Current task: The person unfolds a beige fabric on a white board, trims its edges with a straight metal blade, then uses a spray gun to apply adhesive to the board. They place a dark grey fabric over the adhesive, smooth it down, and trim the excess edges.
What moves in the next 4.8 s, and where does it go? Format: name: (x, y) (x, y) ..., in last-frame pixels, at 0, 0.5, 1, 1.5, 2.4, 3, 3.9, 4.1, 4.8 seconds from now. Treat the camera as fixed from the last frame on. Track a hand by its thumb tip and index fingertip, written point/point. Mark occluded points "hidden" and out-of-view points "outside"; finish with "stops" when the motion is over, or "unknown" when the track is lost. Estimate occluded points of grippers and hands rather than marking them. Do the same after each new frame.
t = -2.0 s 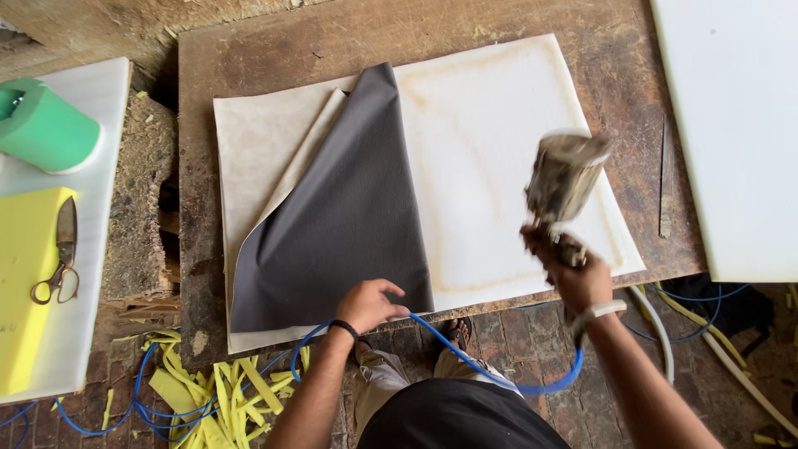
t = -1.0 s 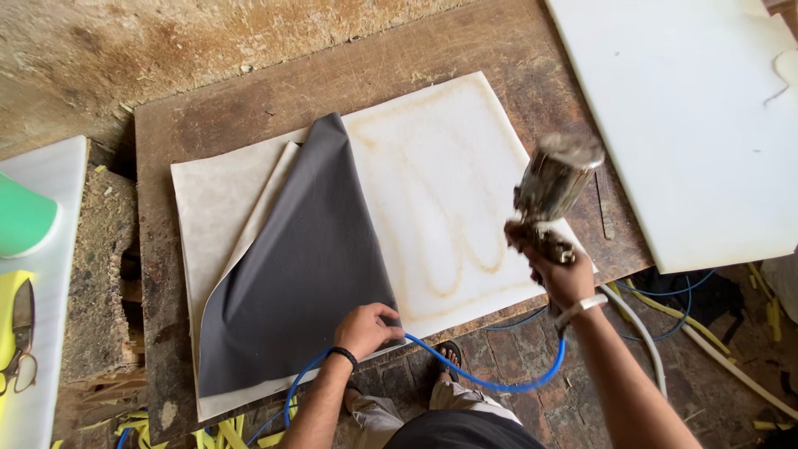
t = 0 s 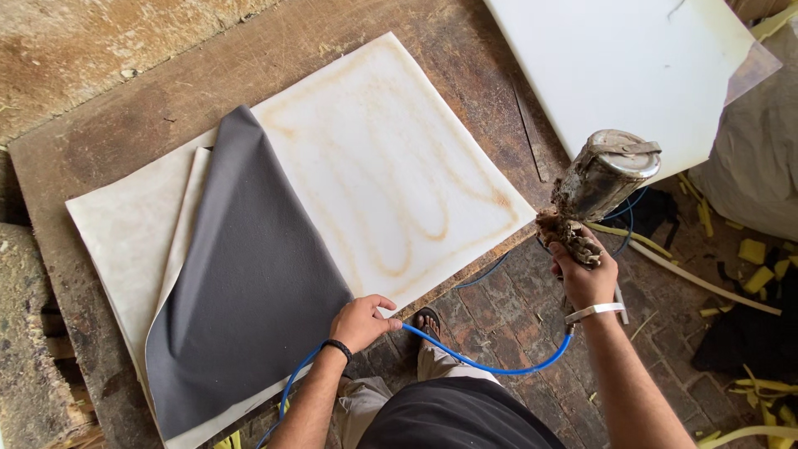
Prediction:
metal spray gun: (592, 197) (533, 205) (470, 168) (399, 131) (54, 345) (77, 335) (26, 339) stops
blue air hose: (480, 367) (459, 372) (453, 365) (388, 365) outside (293, 384) stops
beige fabric with dark grey backing: (218, 274) (218, 274) (218, 274) (218, 274) (218, 274) (211, 269) (181, 282) (215, 273) (281, 228)
left hand: (401, 325)/(393, 308) (394, 329)/(385, 310) (361, 353)/(352, 330) (280, 375)/(277, 360) (98, 408)/(91, 399) (104, 389)/(104, 381) (235, 270)/(241, 273) (253, 267)/(262, 268) (371, 252)/(353, 235)
right hand: (554, 245)/(571, 223) (519, 256)/(531, 233) (461, 234)/(469, 220) (385, 197)/(394, 181) (87, 411)/(92, 383) (182, 392)/(182, 357) (170, 368)/(159, 357) (313, 305)/(303, 278) (538, 199)/(534, 187)

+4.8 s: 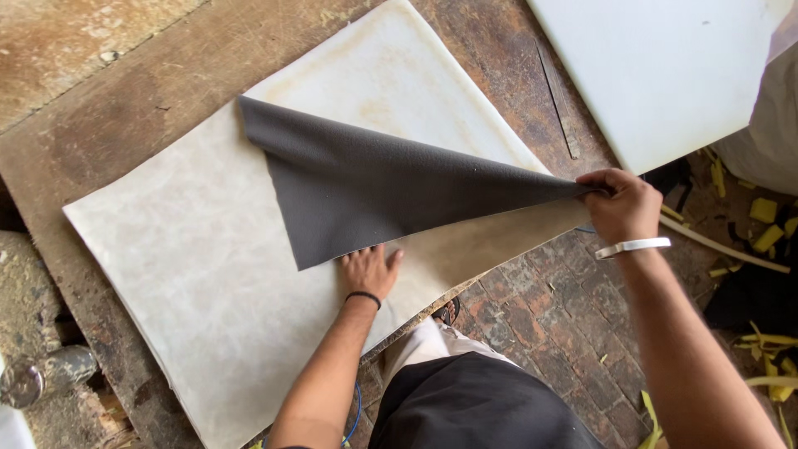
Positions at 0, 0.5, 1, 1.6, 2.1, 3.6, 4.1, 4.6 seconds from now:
beige fabric with dark grey backing: (305, 237) (318, 207) (317, 200) (335, 207) (312, 219) (310, 187) (302, 184) (301, 187)
left hand: (399, 250)/(376, 232) (497, 176)/(489, 152) (524, 213)/(509, 178) (471, 221)/(438, 197) (521, 176)/(521, 148) (377, 37)/(374, 43) (368, 13)/(365, 22) (316, 36)/(293, 16)
right hand: (585, 191)/(580, 178) (557, 176)/(569, 164) (546, 177)/(565, 151) (557, 178)/(570, 156) (531, 184)/(532, 171) (392, 88)/(401, 59) (340, 64)/(334, 35) (321, 8)/outside

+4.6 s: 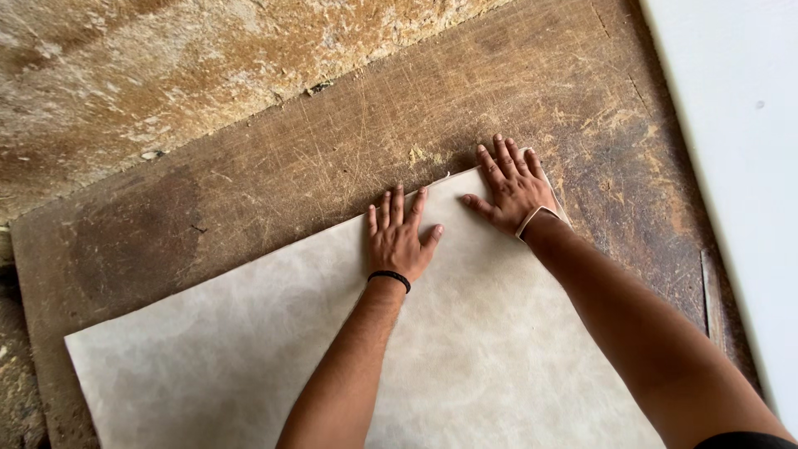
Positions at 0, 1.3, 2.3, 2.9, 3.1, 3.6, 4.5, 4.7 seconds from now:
left hand: (443, 223)/(421, 184) (453, 249)/(425, 208) outside outside outside (445, 363)/(415, 316) (441, 250)/(413, 203) (442, 249)/(413, 202)
right hand: (462, 195)/(482, 145) (593, 435)/(657, 399) outside outside outside (512, 356)/(534, 302) (496, 169)/(554, 131) (519, 197)/(577, 162)

